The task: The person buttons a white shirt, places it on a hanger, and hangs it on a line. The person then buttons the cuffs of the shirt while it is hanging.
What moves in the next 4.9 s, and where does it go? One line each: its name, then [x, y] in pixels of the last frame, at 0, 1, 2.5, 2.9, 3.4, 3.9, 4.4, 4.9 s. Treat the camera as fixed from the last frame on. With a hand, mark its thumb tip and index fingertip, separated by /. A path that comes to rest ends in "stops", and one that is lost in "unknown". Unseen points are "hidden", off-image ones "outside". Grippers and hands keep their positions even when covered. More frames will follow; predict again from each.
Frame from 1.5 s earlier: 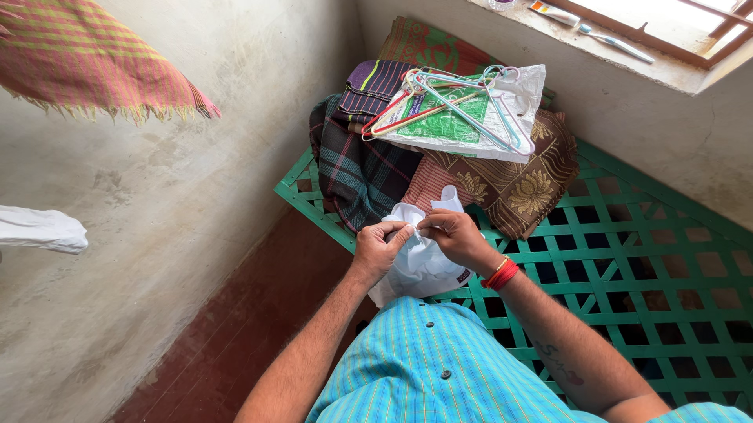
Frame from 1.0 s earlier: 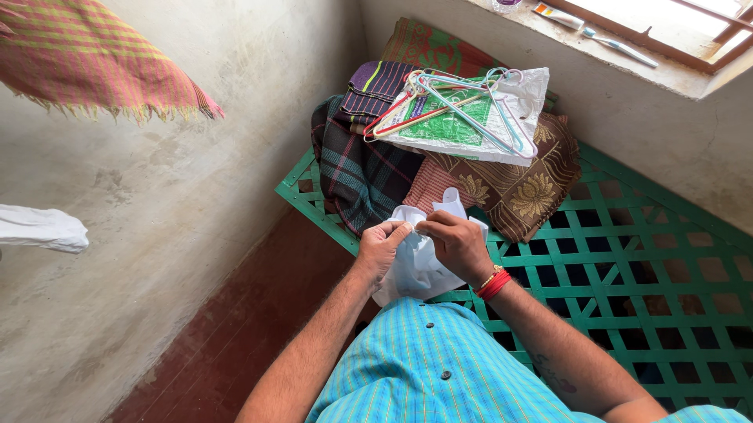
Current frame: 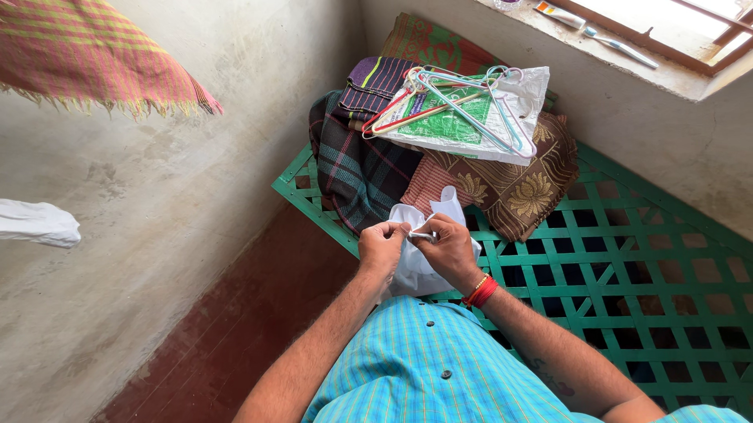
left hand: [409, 224]/[406, 232] [413, 241]/[407, 238] [412, 239]/[407, 232] [411, 232]/[407, 225] [410, 240]/[405, 228] [408, 241]/[402, 242] [412, 242]/[408, 228] [416, 241]/[411, 240]
right hand: [411, 238]/[419, 239] [440, 213]/[436, 215] [415, 236]/[420, 231] [414, 231]/[420, 225] [420, 230]/[415, 226] [417, 227]/[412, 229] [421, 230]/[415, 232] [423, 230]/[417, 232]

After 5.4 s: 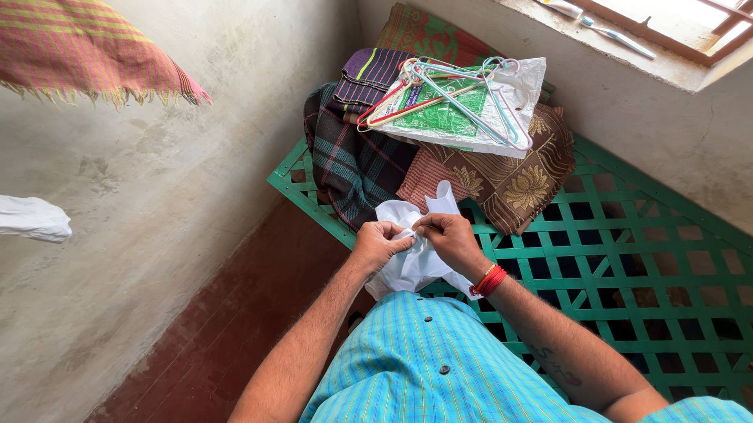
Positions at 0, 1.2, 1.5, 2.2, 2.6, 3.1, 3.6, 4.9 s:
left hand: [414, 242]/[409, 237] [404, 230]/[382, 209] [412, 234]/[407, 233] [409, 233]/[407, 229] [410, 233]/[405, 230] [406, 235]/[400, 235] [381, 225]/[376, 229] [411, 236]/[408, 236]
right hand: [419, 228]/[415, 229] [416, 226]/[414, 231] [417, 224]/[412, 227] [417, 227]/[412, 229] [418, 229]/[415, 224] [421, 227]/[414, 226] [438, 221]/[430, 222] [413, 236]/[416, 225]

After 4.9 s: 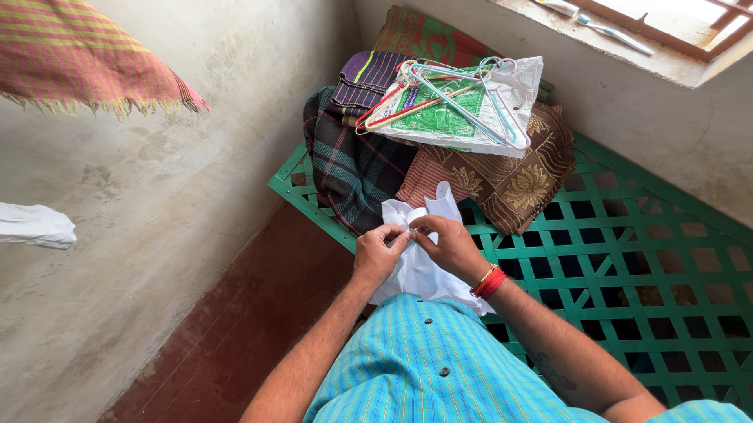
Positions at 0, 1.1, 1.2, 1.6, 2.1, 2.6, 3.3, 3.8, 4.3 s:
white shirt with maroon collar label: [418, 264] [407, 257] [407, 257] [408, 259] [407, 260] [419, 263] [454, 211] [449, 225] [465, 219]
left hand: [407, 236]/[405, 236] [406, 232]/[402, 232] [406, 232]/[402, 234] [404, 236]/[403, 236] [399, 235]/[394, 237] [411, 235]/[412, 228] [366, 263]/[368, 252] [326, 226]/[322, 218] [415, 228]/[407, 202]
right hand: [409, 236]/[412, 225] [411, 236]/[415, 233] [411, 235]/[414, 231] [411, 235]/[410, 230] [405, 237]/[403, 234] [422, 221]/[416, 232] [558, 113]/[550, 126] [568, 180]/[562, 173] [422, 230]/[413, 218]

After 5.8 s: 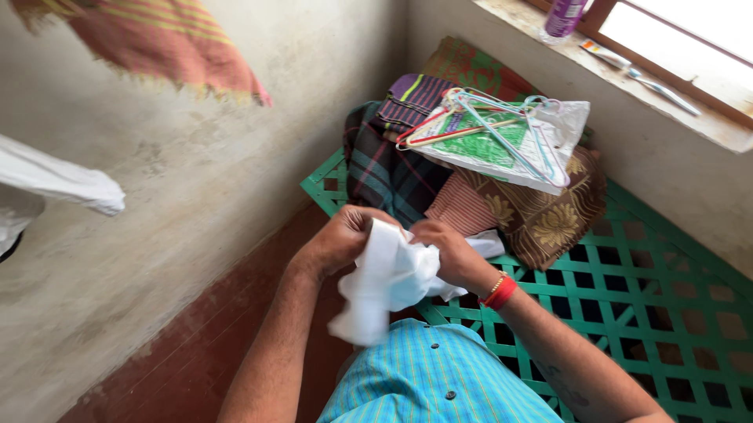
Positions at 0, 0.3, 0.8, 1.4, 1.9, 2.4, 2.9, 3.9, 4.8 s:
white shirt with maroon collar label: [394, 273] [350, 238] [269, 254] [356, 238] [392, 269] [419, 226] [400, 272] [358, 254] [360, 243]
left hand: [392, 238]/[398, 235] [215, 199]/[216, 178] [130, 193]/[130, 184] [354, 196]/[349, 181] [413, 209]/[414, 182] [252, 168]/[258, 156] [393, 224]/[401, 209] [274, 219]/[278, 215] [276, 216]/[276, 204]
right hand: [418, 257]/[407, 235] [427, 219]/[427, 222] [379, 270]/[366, 258] [370, 252]/[382, 210] [409, 229]/[421, 211] [526, 173]/[528, 163] [415, 228]/[419, 228] [441, 222]/[434, 218] [447, 192]/[437, 199]

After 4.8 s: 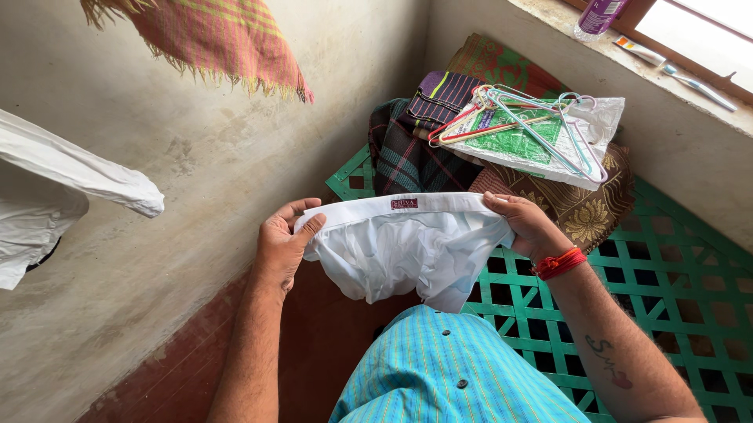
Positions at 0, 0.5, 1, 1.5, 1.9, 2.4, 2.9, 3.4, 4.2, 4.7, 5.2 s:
white shirt with maroon collar label: [402, 244] [401, 241] [398, 240] [412, 240] [418, 242] [408, 242] [419, 250] [384, 236] [369, 225] [367, 227] [371, 236]
left hand: [323, 217]/[320, 204] [328, 215]/[328, 213] [315, 205]/[315, 203] [332, 211]/[347, 208] [365, 224]/[383, 217] [339, 205]/[344, 201] [330, 215]/[340, 228] [340, 193]/[386, 199] [359, 215]/[364, 190] [321, 196]/[368, 192] [315, 197]/[359, 188]
right hand: [487, 194]/[476, 200] [485, 191]/[472, 197] [477, 206]/[470, 207] [463, 188]/[461, 192] [459, 207]/[451, 206] [482, 186]/[475, 194] [440, 210]/[433, 196] [393, 299]/[378, 278] [382, 278]/[384, 257] [372, 279]/[363, 247] [379, 307]/[395, 296]

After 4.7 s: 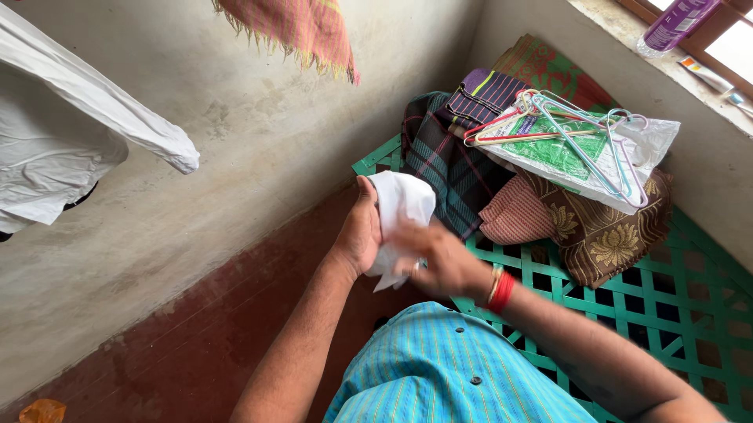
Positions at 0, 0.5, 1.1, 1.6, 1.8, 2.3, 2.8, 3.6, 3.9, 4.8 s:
white shirt with maroon collar label: [398, 217] [399, 228] [394, 263] [418, 264] [429, 263] [437, 266] [445, 262] [429, 253] [398, 238] [446, 250]
left hand: [357, 180]/[402, 183] [351, 179]/[394, 178] [407, 211]/[373, 235] [365, 181]/[366, 178] [420, 214]/[423, 209] [450, 205]/[456, 196] [420, 169]/[427, 163] [437, 173]/[427, 198] [328, 149]/[330, 177] [438, 249]/[440, 234]
right hand: [396, 270]/[391, 237] [396, 299]/[413, 292] [404, 231]/[404, 233] [429, 213]/[429, 222] [441, 225]/[439, 232] [435, 231]/[439, 240] [455, 215]/[456, 227] [445, 223]/[437, 227] [463, 214]/[461, 229] [479, 200]/[474, 218]

